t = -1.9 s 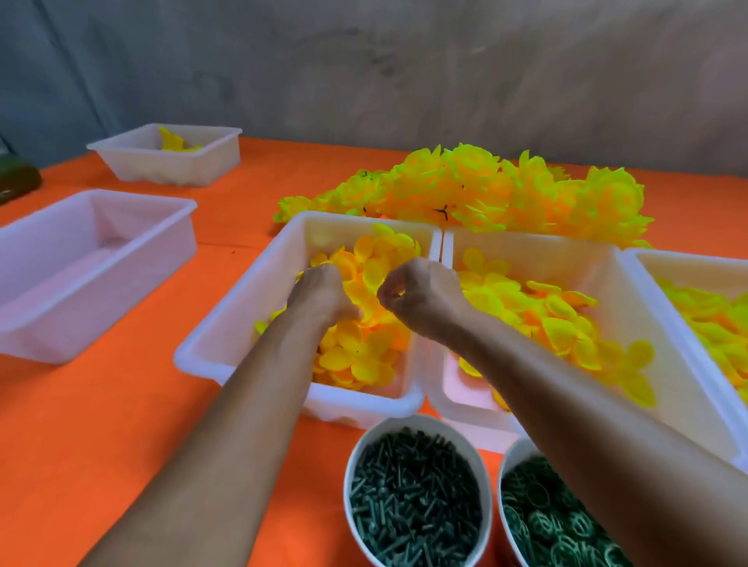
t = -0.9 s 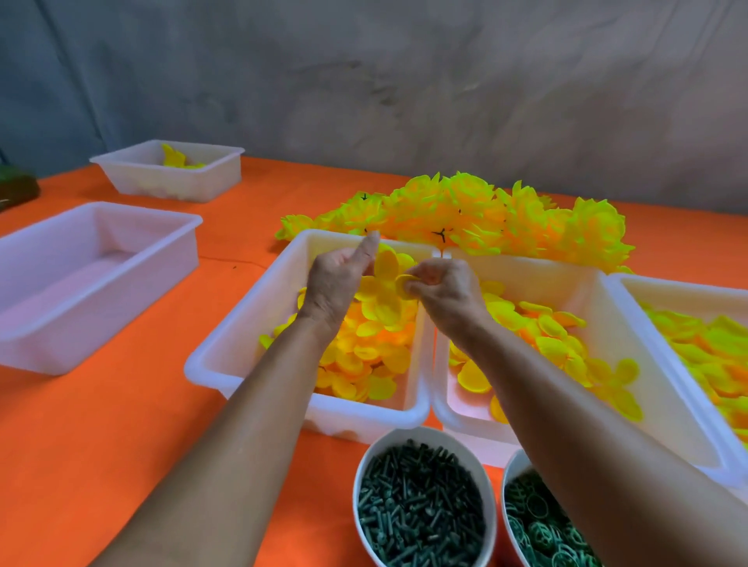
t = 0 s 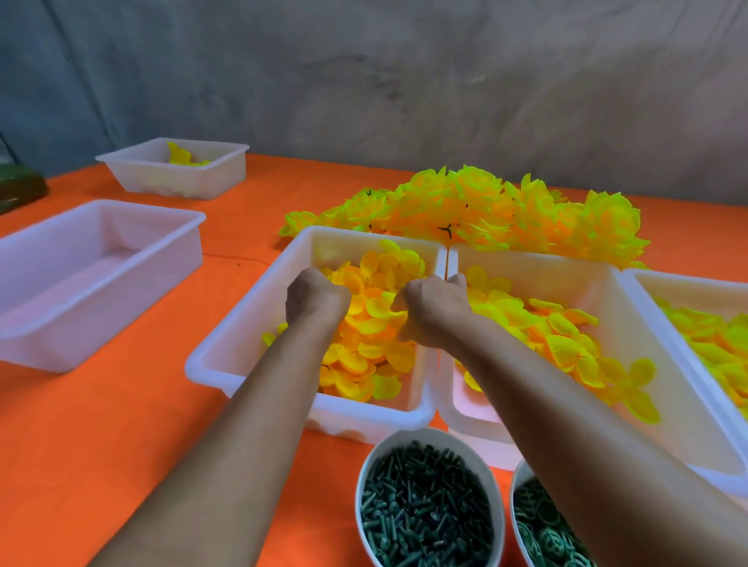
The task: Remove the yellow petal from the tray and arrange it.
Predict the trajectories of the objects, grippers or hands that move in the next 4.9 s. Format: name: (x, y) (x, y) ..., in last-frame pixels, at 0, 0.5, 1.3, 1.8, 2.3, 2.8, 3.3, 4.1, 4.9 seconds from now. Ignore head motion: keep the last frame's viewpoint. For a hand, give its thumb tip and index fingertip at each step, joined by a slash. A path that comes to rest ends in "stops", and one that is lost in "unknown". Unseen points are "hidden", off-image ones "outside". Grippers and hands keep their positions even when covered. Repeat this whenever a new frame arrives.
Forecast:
small yellow fabric petal: hidden hidden (401, 257) (403, 254) (417, 264) (410, 263) (404, 263) hidden hidden
rounded yellow fabric petal: hidden hidden hidden hidden hidden hidden hidden (503, 318) (517, 284)
left hand: (338, 291)/(328, 293) (366, 239)/(349, 286) (387, 268)/(383, 260) (389, 260)/(381, 270) (399, 258)/(398, 270) (398, 242)/(395, 261) (391, 268)/(387, 284) (409, 264)/(376, 275) (514, 291)/(511, 274)
right hand: (403, 320)/(394, 301) (403, 273)/(397, 275) (407, 275)/(401, 274) (406, 266)/(417, 286) (425, 252)/(419, 259) (420, 254)/(416, 260) (430, 252)/(429, 251) (523, 330)/(518, 300) (553, 290)/(550, 284)

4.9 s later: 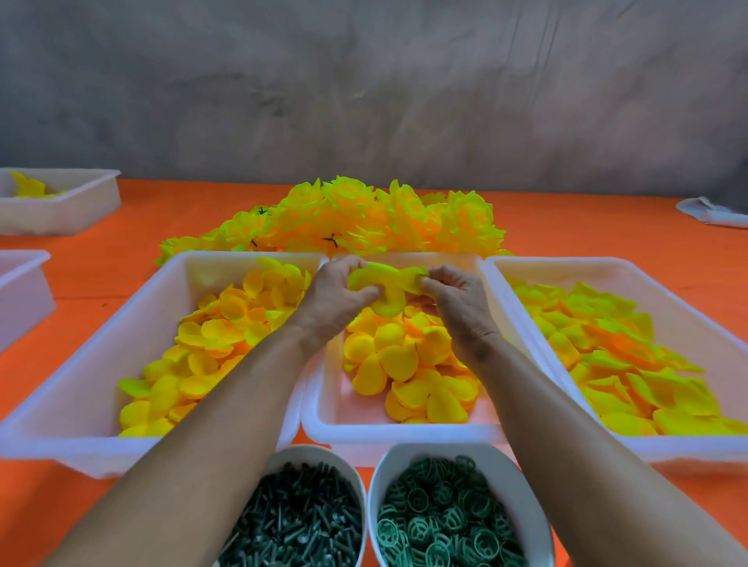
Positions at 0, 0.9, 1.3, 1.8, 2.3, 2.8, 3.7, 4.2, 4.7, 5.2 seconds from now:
rounded yellow fabric petal: (386, 284) (341, 256) (342, 261) (392, 309) (386, 344) hidden hidden hidden hidden hidden
rounded yellow fabric petal: hidden hidden hidden (427, 271) (425, 275) (407, 285) (402, 267) (400, 339) hidden hidden
left hand: (383, 291)/(380, 276) (327, 240)/(329, 258) (325, 245)/(330, 262) (382, 300)/(379, 288) (405, 291)/(385, 279) (379, 286)/(388, 281) (382, 275)/(381, 277) (393, 320)/(374, 326) (392, 340)/(392, 316) (382, 304)/(396, 302)
right hand: (417, 285)/(411, 280) (414, 303)/(405, 290) (393, 324)/(378, 322) (437, 278)/(454, 262) (425, 268)/(436, 260) (403, 273)/(409, 267) (434, 270)/(435, 258) (447, 304)/(422, 282) (446, 296)/(426, 282) (559, 300)/(543, 290)

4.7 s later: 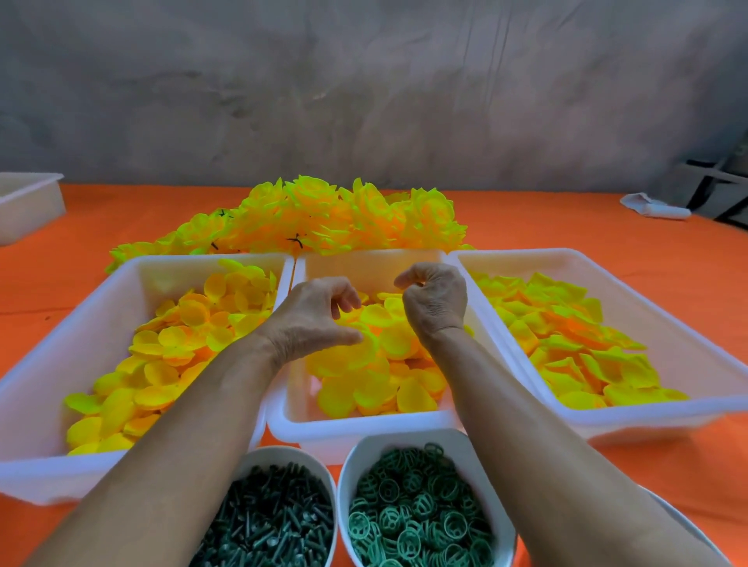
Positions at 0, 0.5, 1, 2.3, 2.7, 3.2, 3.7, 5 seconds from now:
stack of pointed yellow fabric petals: hidden hidden hidden (518, 274) (529, 280) (542, 270) (535, 279) (558, 267)
left hand: (362, 336)/(360, 312) (350, 301)/(364, 298) (482, 280)/(495, 282) (511, 279)/(500, 263) (510, 290)/(507, 264) (537, 300)/(525, 296) (536, 284)/(518, 294) (514, 278)/(527, 283)
right hand: (413, 290)/(394, 277) (519, 288)/(504, 280) (576, 320)/(572, 303) (529, 295)/(531, 287) (537, 282)/(562, 297) (540, 277)/(569, 291) (529, 290)/(552, 297) (583, 264)/(587, 264)

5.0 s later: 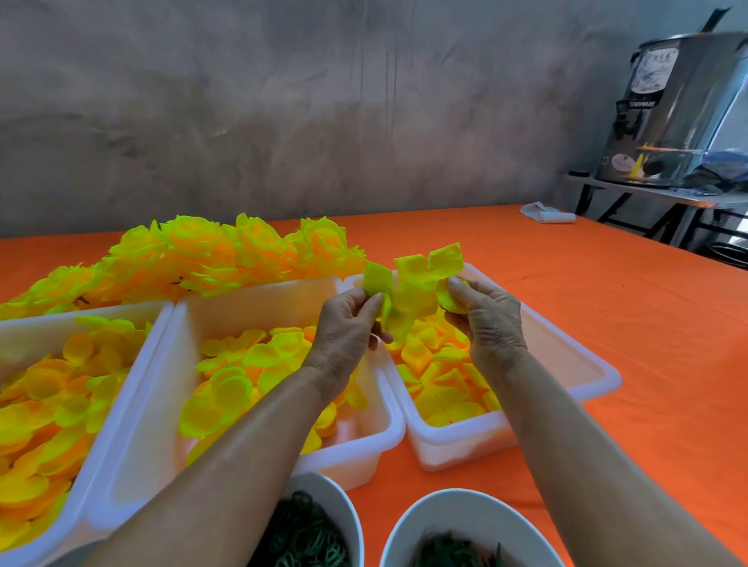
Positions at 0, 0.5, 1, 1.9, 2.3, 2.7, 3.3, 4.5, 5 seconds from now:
stack of pointed yellow fabric petals: (423, 284) (455, 281) (458, 277) (395, 281) (391, 282) (406, 292) (353, 283) (405, 295) (400, 304)
left hand: (383, 299)/(396, 303) (410, 324)/(410, 310) (416, 328)/(399, 292) (393, 300)/(395, 308) (372, 281)/(380, 290) (364, 288)/(372, 287) (371, 289)/(368, 292) (400, 307)/(404, 306) (367, 294)/(368, 295)
right hand: (447, 278)/(447, 278) (461, 271)/(473, 283) (459, 267)/(470, 273) (412, 303)/(402, 287) (417, 292)/(421, 293) (464, 275)/(462, 283) (429, 310)/(440, 303) (418, 292)/(421, 297) (421, 301)/(425, 291)

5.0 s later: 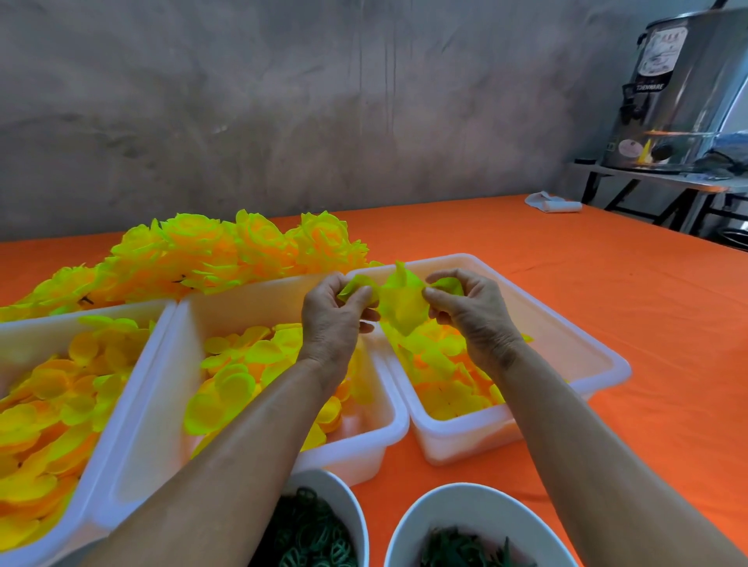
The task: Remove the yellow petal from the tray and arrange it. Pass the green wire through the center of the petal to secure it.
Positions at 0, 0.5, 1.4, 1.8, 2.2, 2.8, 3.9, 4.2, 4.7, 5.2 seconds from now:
stack of pointed yellow fabric petals: (402, 297) (364, 277) (382, 282) (390, 287) (437, 283) (439, 317) hidden hidden hidden hidden
left hand: (368, 287)/(369, 288) (341, 276)/(344, 279) (355, 277)/(362, 279) (368, 280)/(370, 285) (389, 288)/(379, 297) (351, 274)/(356, 289) (144, 407)/(135, 441) (49, 532)/(55, 534) outside outside/(5, 563)
right hand: (424, 294)/(427, 284) (461, 274)/(459, 286) (401, 339)/(402, 342) (396, 309)/(397, 279) (444, 273)/(446, 291) (465, 296)/(481, 287) (322, 337)/(312, 324) (121, 562)/outside outside outside

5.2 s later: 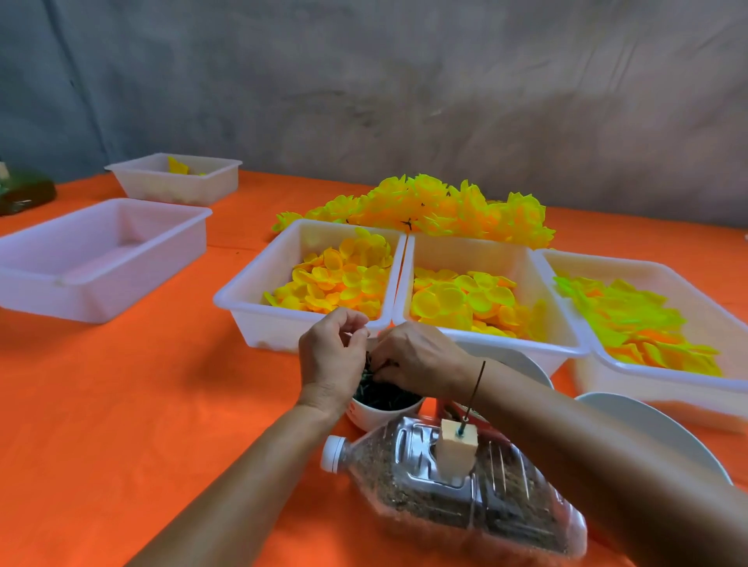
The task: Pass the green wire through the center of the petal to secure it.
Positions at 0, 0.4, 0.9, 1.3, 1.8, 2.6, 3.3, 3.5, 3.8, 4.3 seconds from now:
small dark green plastic tube: hidden (394, 343) (448, 302) (506, 327) (511, 349) (487, 359) (474, 385) (471, 392) (466, 401) (459, 416)
left hand: (361, 328)/(367, 322) (369, 325)/(380, 318) (418, 308)/(428, 299) (489, 353)/(476, 333) (495, 382)/(493, 363) (503, 373)/(490, 369) (504, 371)/(491, 369) (504, 378)/(479, 377) (445, 393)/(465, 395) (328, 283)/(341, 278)
right hand: (373, 359)/(372, 363) (395, 345)/(395, 344) (452, 304)/(441, 302) (520, 332)/(498, 324) (517, 355)/(496, 349) (494, 361)/(482, 368) (492, 364)/(482, 374) (466, 371)/(471, 378) (454, 402)/(464, 413) (455, 419)/(471, 439)

